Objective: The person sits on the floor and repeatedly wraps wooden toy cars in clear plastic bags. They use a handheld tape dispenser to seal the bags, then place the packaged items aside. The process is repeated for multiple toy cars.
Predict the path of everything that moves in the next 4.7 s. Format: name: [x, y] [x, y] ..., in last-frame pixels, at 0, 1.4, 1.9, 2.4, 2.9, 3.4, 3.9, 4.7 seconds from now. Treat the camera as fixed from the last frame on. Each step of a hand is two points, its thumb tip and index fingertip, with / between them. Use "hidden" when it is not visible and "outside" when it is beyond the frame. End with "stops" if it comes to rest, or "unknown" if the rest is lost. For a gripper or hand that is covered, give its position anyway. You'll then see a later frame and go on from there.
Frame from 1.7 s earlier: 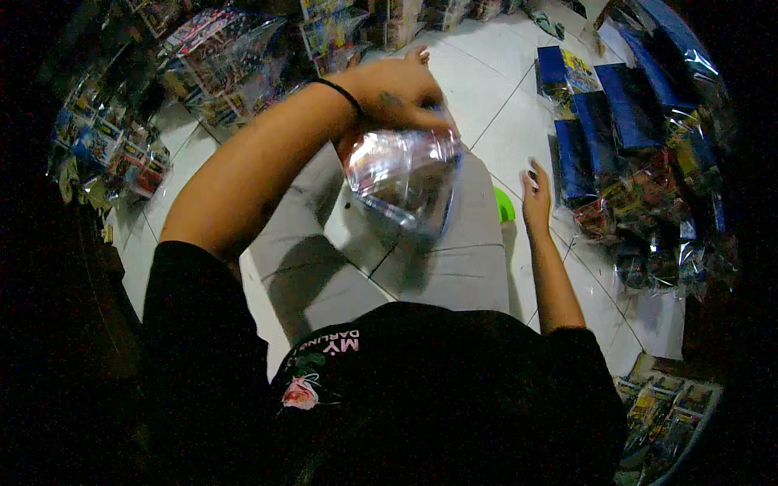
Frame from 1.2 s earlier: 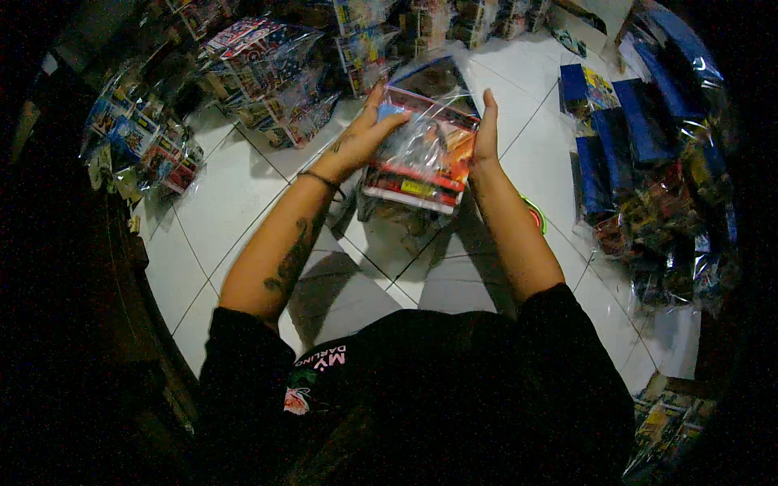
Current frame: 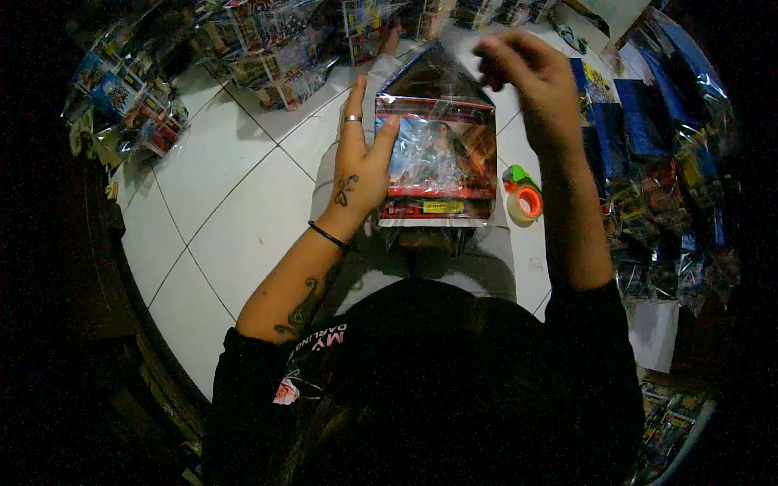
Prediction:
red and blue toy truck in clear plastic bag: [435, 152] [444, 156] [443, 159] [442, 143] [454, 159] [442, 151] [428, 147] [429, 155]
green and orange tape dispenser: [523, 197] [523, 197] [524, 194] [563, 60] [372, 110] [553, 143] [542, 167] [531, 188]
left hand: [395, 117]/[363, 78] [452, 213]/[456, 114] [457, 251]/[454, 161] [457, 222]/[444, 146] [456, 226]/[443, 150] [445, 231]/[441, 159] [428, 229]/[425, 163] [478, 85]/[451, 77]
right hand: [478, 48]/[472, 50] [429, 226]/[445, 143] [529, 199]/[542, 184] [573, 96]/[582, 62] [355, 120]/[373, 102] [589, 179]/[571, 141] [564, 196]/[545, 188] [500, 94]/[486, 74]

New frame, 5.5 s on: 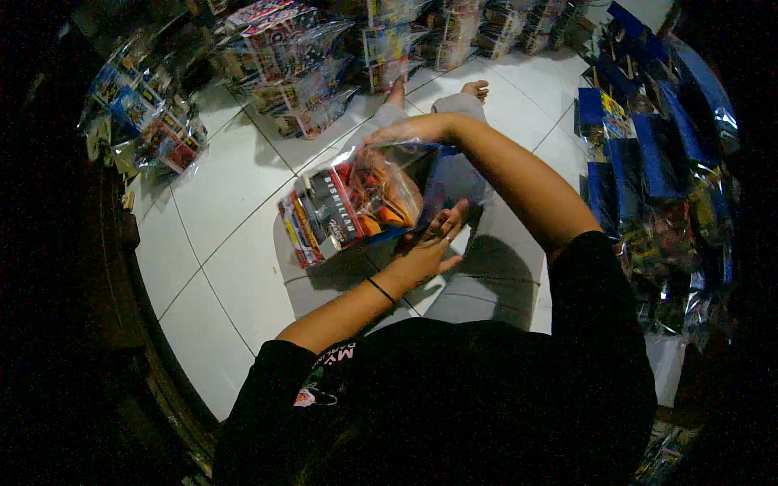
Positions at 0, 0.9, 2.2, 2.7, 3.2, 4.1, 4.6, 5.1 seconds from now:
red and blue toy truck in clear plastic bag: [379, 200] [363, 210] [359, 220] [349, 231] [340, 231] [330, 233] [335, 233] [341, 232]
left hand: [462, 262]/[465, 220] [335, 204]/[323, 194] [329, 244]/[309, 218] [321, 217]/[310, 205] [314, 181]/[318, 183] [319, 175]/[324, 174] [321, 185]/[320, 178] [327, 188]/[322, 176]
right hand: [372, 139]/[361, 151] [358, 163]/[347, 142] [429, 157]/[418, 138] [346, 180]/[349, 165] [352, 178]/[325, 156] [330, 171]/[330, 157] [353, 175]/[348, 163] [356, 177]/[350, 166]

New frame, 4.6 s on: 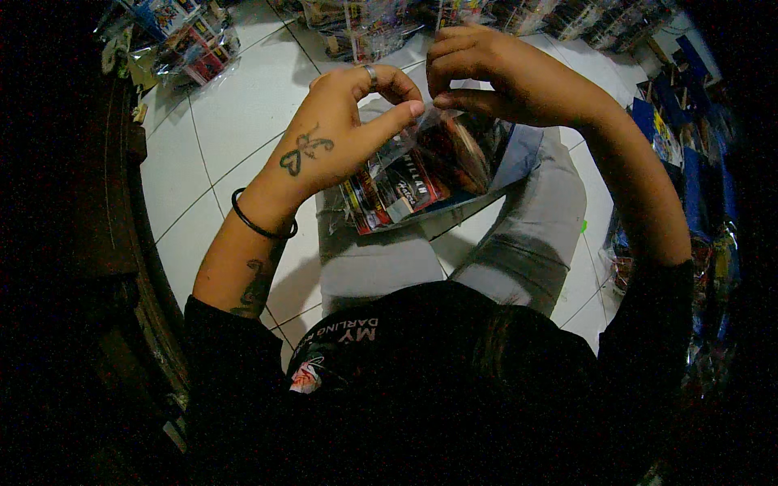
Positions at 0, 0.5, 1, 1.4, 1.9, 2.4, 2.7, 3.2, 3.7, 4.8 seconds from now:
left hand: [417, 109]/[410, 102] [417, 115]/[408, 101] [421, 136]/[414, 121] [393, 147]/[378, 145] [420, 122]/[418, 127] [419, 140]/[414, 131] [393, 160]/[382, 148] [417, 132]/[413, 121] [416, 144]/[410, 136] [421, 129]/[418, 139]
right hand: [450, 109]/[450, 94] [452, 112]/[449, 98] [466, 120]/[463, 103] [454, 126]/[445, 112] [454, 120]/[443, 106] [497, 107]/[490, 90] [455, 132]/[449, 117] [453, 129]/[442, 112] [480, 120]/[468, 107] [454, 135]/[438, 116]

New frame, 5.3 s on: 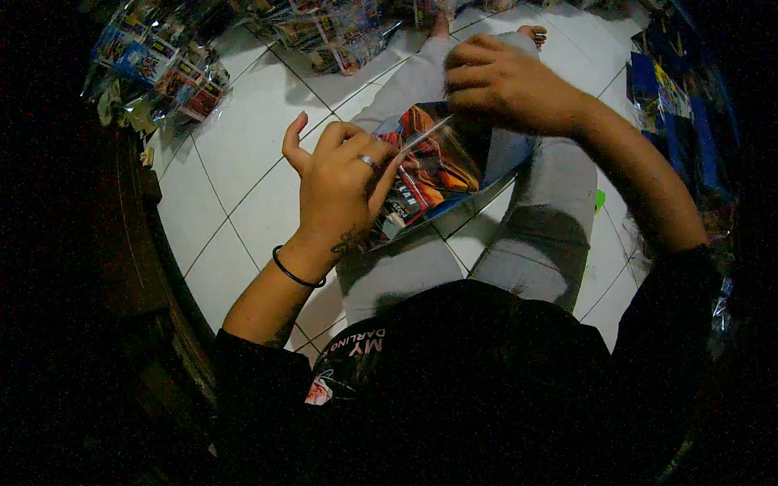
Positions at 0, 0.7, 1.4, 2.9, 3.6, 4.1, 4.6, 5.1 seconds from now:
red and blue toy truck in clear plastic bag: [435, 168] [424, 181] [426, 184] [410, 187] [404, 178] [402, 178] [423, 162] [430, 166]
green and orange tape dispenser: [599, 200] [599, 200] [599, 200] [599, 200] [599, 200] [599, 200] [599, 200] [609, 184]
left hand: [393, 162]/[387, 157] [358, 183]/[343, 162] [402, 157]/[393, 146] [403, 148]/[396, 141] [377, 196]/[375, 191] [376, 214]/[369, 205] [412, 233]/[399, 174] [441, 230]/[423, 184]
right hand: [468, 112]/[461, 101] [443, 134]/[421, 125] [438, 150]/[417, 139] [441, 152]/[420, 138] [463, 139]/[435, 122] [422, 216]/[401, 192] [486, 191]/[487, 161] [618, 166]/[605, 160]

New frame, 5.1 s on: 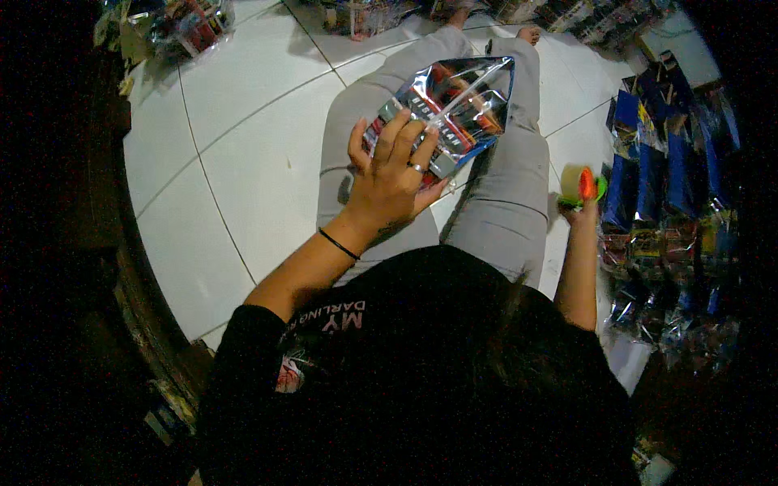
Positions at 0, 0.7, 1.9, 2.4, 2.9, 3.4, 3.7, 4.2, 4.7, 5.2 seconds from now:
red and blue toy truck in clear plastic bag: [444, 119] [435, 121] [458, 96] [449, 105] [439, 119] [484, 55] outside outside outside outside
green and orange tape dispenser: [582, 186] [391, 50] [500, 200] [558, 192] [546, 181] stops
left hand: [438, 183]/[436, 132] [427, 181]/[428, 140] [428, 139]/[442, 100] [420, 204]/[443, 172] [315, 80]/[311, 73] outside outside outside [256, 156]/[231, 141] [254, 223]/[243, 209]
right hand: [591, 175]/[578, 169] [396, 60]/[385, 39] [511, 211]/[509, 176] [560, 192]/[575, 199] [510, 123]/[485, 115] [572, 111]/[540, 92] outside outside outside outside

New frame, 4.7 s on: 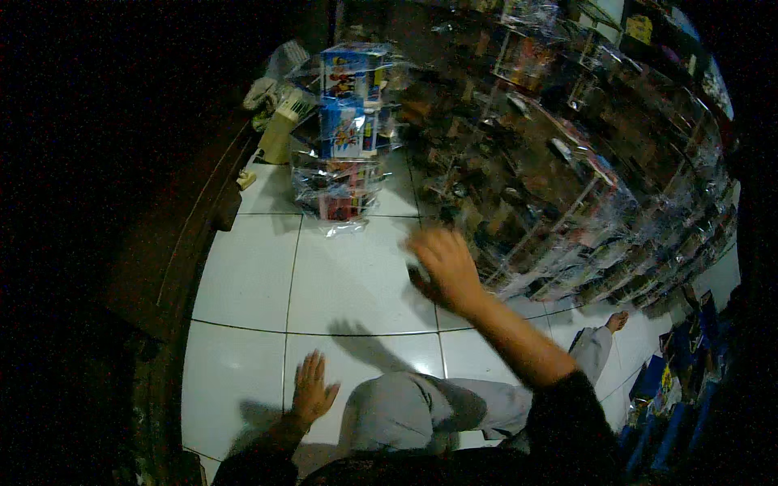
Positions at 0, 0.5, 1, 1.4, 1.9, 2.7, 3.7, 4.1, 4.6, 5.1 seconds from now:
light blue wooden toy truck in clear plastic bag: [355, 73] [357, 74] [340, 47] [349, 328] outside outside outside outside [579, 449] [525, 401]
left hand: [342, 383]/[326, 355] [305, 419]/[300, 400] [311, 425]/[306, 405] [299, 432]/[287, 390] [339, 471]/[328, 465] [380, 462]/[360, 451] [398, 400]/[398, 396] [565, 458]/[585, 403] [517, 374]/[514, 363] [432, 322]/[438, 320]
right hand: [423, 262]/[415, 239] [420, 85]/[410, 76] outside [401, 33]/[424, 35] unknown

